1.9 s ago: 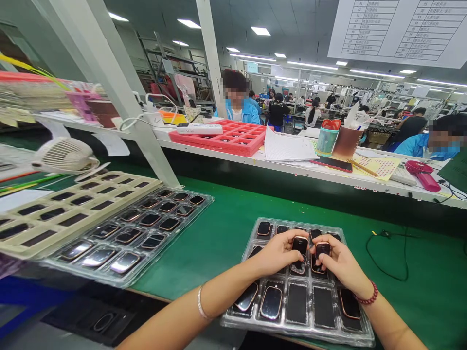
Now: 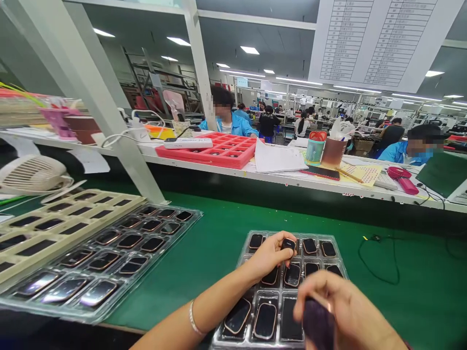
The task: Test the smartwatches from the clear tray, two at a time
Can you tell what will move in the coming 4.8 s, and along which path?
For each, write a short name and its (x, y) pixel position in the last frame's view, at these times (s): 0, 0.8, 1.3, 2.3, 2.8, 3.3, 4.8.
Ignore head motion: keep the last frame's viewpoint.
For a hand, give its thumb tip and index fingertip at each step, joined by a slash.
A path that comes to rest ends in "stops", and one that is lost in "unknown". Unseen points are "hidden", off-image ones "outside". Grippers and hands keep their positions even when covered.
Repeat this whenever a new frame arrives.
rose-gold smartwatch: (288, 247) (280, 269) (291, 257) (291, 243) (298, 248) (299, 250) (296, 319)
rose-gold smartwatch: (318, 323) (353, 270) (347, 261) (313, 251) (310, 249) (309, 251) (324, 314)
left hand: (295, 253)/(296, 242) (263, 307)/(283, 257) (291, 276)/(303, 243) (294, 255)/(299, 236) (300, 253)/(303, 232) (301, 256)/(302, 238) (300, 317)/(307, 311)
right hand: (323, 309)/(300, 293) (360, 291)/(338, 251) (339, 272)/(327, 243) (310, 257)/(306, 240) (313, 256)/(307, 242) (313, 256)/(306, 243) (327, 309)/(322, 305)

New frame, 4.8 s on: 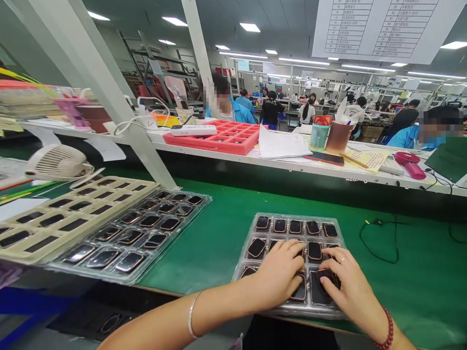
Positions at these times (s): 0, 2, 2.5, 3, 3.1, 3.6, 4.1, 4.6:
rose-gold smartwatch: (298, 287) hidden hidden (166, 222) stops
rose-gold smartwatch: (323, 286) hidden hidden (180, 209) stops
clear plastic tray of smartwatches: (294, 262) (263, 228) (135, 229) (132, 231) stops
rose-gold smartwatch: hidden hidden (260, 229) (260, 229) (260, 229) (293, 219) (292, 224) (292, 228)
rose-gold smartwatch: hidden hidden hidden (335, 256) (329, 249) (307, 222) (305, 225) (309, 230)
left hand: (301, 285)/(308, 280) (201, 262)/(219, 241) (86, 258)/(91, 261) (225, 234)/(236, 229) (254, 229)/(259, 224) (296, 221)/(299, 216) (293, 220)/(298, 216) (293, 230)/(299, 222)

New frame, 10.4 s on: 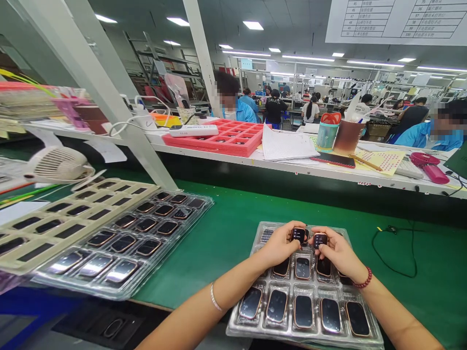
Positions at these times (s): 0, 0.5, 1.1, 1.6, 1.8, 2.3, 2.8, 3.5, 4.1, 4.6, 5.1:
left hand: (300, 244)/(307, 227) (303, 239)/(309, 235) (303, 239)/(309, 236) (301, 244)/(307, 231) (299, 239)/(303, 228) (301, 244)/(307, 230) (301, 243)/(307, 232) (297, 244)/(305, 229) (299, 243)/(306, 230) (303, 242)/(307, 229) (306, 233)/(309, 237)
right hand: (316, 246)/(311, 232) (317, 240)/(310, 236) (318, 240)/(310, 236) (318, 241)/(312, 230) (316, 247)/(310, 235) (317, 247)/(310, 232) (318, 244)/(311, 233) (317, 246)/(311, 232) (317, 244)/(311, 233) (317, 244)/(311, 234) (318, 240)/(313, 242)

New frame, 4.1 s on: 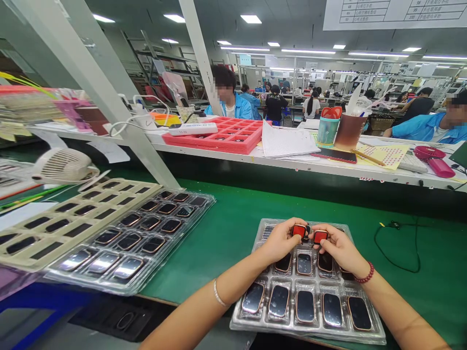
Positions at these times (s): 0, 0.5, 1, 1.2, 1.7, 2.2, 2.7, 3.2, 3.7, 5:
left hand: (300, 239)/(307, 226) (303, 238)/(308, 225) (306, 229)/(310, 233) (305, 228)/(310, 229) (304, 241)/(310, 225) (303, 241)/(308, 227) (303, 238)/(310, 227) (304, 243)/(309, 224) (301, 239)/(307, 230) (306, 242)/(308, 222)
right hand: (318, 240)/(312, 229) (317, 240)/(312, 230) (319, 236)/(314, 238) (318, 240)/(315, 240) (316, 245)/(314, 234) (318, 245)/(313, 232) (318, 245)/(314, 236) (318, 246)/(314, 235) (318, 242)/(312, 230) (317, 243)/(316, 227)

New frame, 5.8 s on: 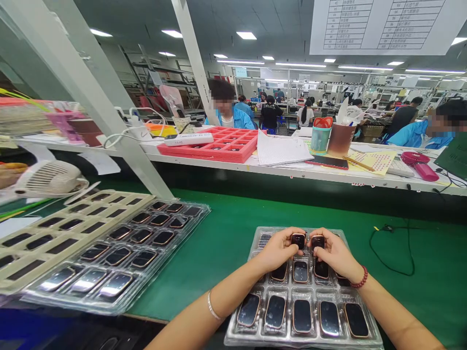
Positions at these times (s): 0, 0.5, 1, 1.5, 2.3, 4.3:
rose-gold smartwatch: (298, 241) (298, 242) (297, 243) (296, 243) (296, 242) (291, 233)
rose-gold smartwatch: (317, 243) (317, 243) (318, 245) (318, 245) (317, 244) (310, 270)
left hand: (299, 249)/(306, 236) (298, 252)/(307, 236) (300, 245)/(305, 237) (297, 250)/(307, 238) (302, 247)/(306, 237) (296, 239)/(298, 228)
right hand: (314, 250)/(310, 239) (315, 250)/(309, 239) (315, 246)/(309, 239) (314, 250)/(309, 241) (313, 250)/(308, 239) (320, 256)/(295, 255)

